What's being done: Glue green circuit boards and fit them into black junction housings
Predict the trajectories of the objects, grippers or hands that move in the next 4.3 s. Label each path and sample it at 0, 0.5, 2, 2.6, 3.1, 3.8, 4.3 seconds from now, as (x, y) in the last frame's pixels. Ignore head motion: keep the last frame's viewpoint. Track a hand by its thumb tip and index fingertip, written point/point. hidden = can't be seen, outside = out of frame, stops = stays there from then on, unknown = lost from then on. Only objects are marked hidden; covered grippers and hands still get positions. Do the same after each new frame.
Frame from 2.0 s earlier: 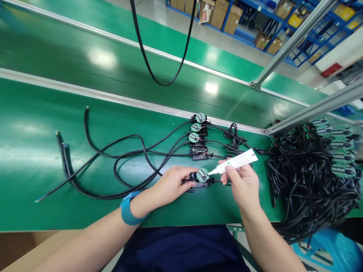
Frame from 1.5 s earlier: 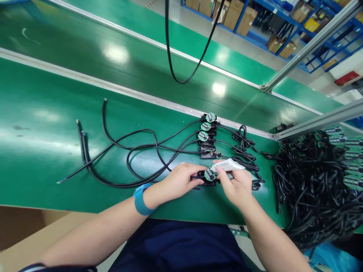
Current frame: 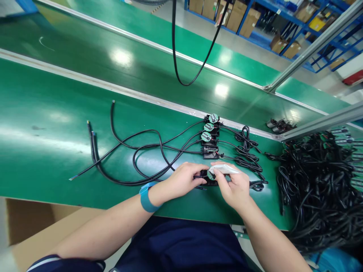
white glue tube: (225, 169) (231, 175) (254, 144) (225, 139) (227, 142) (227, 138) (235, 143)
left hand: (205, 181)/(213, 170) (205, 181)/(211, 170) (202, 156)/(201, 154) stops
right hand: (217, 171)/(212, 170) (222, 176)/(218, 173) (245, 146)/(242, 145) (217, 142)/(214, 144) (219, 145)/(216, 147) (219, 141)/(216, 143) (226, 145)/(222, 147)

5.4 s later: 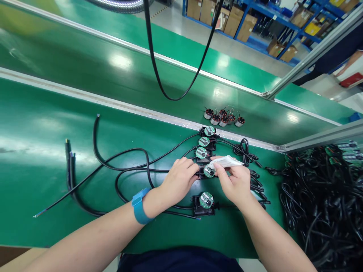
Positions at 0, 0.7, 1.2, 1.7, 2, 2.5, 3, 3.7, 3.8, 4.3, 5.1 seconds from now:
white glue tube: (226, 162) (240, 149) (214, 140) (210, 141) (215, 144) (210, 146) (209, 147) (219, 147) (219, 148) (226, 131) (207, 123)
left hand: (196, 176)/(196, 175) (201, 177)/(195, 173) (191, 161)/(193, 161) (191, 161)/(192, 162) (192, 160)/(192, 162) (191, 161)/(192, 162) (191, 160)/(193, 162) (192, 160)/(194, 161) (192, 160)/(194, 161) (188, 154)/(191, 152) (189, 149)/(194, 150)
right hand: (217, 164)/(213, 167) (228, 152)/(225, 151) (206, 144)/(204, 144) (203, 145)/(200, 146) (207, 148)/(205, 148) (203, 149)/(199, 148) (203, 150)/(199, 148) (212, 150)/(209, 148) (212, 150)/(209, 149) (217, 135)/(215, 136) (201, 128)/(204, 132)

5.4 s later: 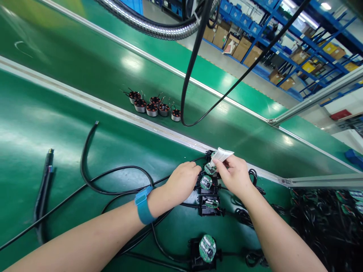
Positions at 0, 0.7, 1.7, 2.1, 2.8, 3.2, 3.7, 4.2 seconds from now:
white glue tube: (222, 155) (216, 156) (233, 149) (227, 153) (234, 152) (233, 155) (238, 158) (255, 163)
left hand: (194, 174)/(200, 175) (194, 174)/(199, 176) (196, 175)/(202, 165) (197, 175)/(201, 169) (197, 175)/(199, 174) (197, 175)/(198, 176) (197, 175)/(199, 176) (196, 175)/(199, 173)
right hand: (215, 160)/(216, 165) (209, 160)/(211, 166) (224, 151)/(221, 149) (221, 154)/(217, 153) (226, 153)/(223, 151) (226, 156)/(222, 155) (230, 158)/(226, 157) (244, 162)/(240, 162)

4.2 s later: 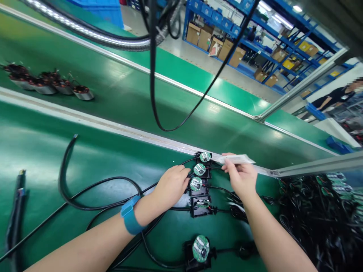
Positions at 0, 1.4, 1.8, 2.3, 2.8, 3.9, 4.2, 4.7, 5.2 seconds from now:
white glue tube: (237, 159) (272, 191) stops
black cabled junction housing with green circuit board: (198, 253) (207, 260) outside (205, 258) (203, 255) (202, 253) (202, 253) (203, 259) (199, 262)
left hand: (186, 177)/(189, 175) (194, 271)/(199, 253) (208, 254)/(210, 249) (206, 251)/(206, 237) (203, 247)/(199, 237) (201, 249)/(200, 245) (201, 250)/(201, 246) (200, 255)/(201, 237) (188, 262)/(189, 260)
right hand: (228, 159)/(225, 160) (226, 257)/(219, 249) outside (227, 266)/outside (223, 260)/(221, 269) (217, 256)/(214, 254) (218, 261)/(213, 253) (213, 271)/(203, 254) (219, 265)/(199, 249)

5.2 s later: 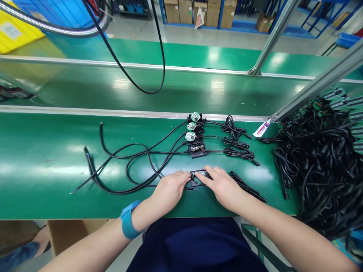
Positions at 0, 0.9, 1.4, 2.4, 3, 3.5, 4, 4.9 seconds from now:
left hand: (188, 178)/(191, 180) (187, 174)/(193, 179) (197, 179)/(197, 173) (192, 180)/(193, 183) (191, 182)/(193, 177) (189, 181)/(193, 181) (187, 178)/(191, 181) (190, 177)/(193, 179)
right hand: (213, 181)/(196, 173) (211, 182)/(196, 173) (204, 185)/(200, 175) (198, 178)/(194, 180) (194, 188)/(194, 179) (194, 190)/(193, 176) (194, 190)/(193, 178) (203, 182)/(198, 169)

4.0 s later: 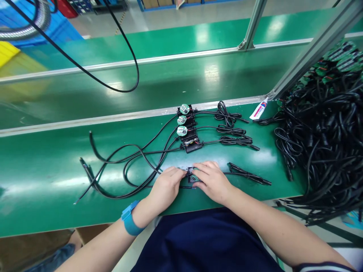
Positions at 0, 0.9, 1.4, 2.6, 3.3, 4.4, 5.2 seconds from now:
black cabled junction housing with green circuit board: (192, 144) (192, 144) (192, 144) (192, 144) (192, 144) (192, 144) (194, 154)
left hand: (183, 175)/(188, 176) (185, 173)/(189, 174) (193, 175)/(190, 172) (196, 186)/(195, 176) (194, 186)/(197, 176) (196, 185)/(198, 178) (189, 159)/(187, 149)
right hand: (193, 185)/(190, 173) (199, 176)/(192, 164) (199, 186)/(199, 170) (204, 177)/(200, 175) (206, 176)/(202, 181) (202, 176)/(203, 182) (208, 153)/(206, 155)

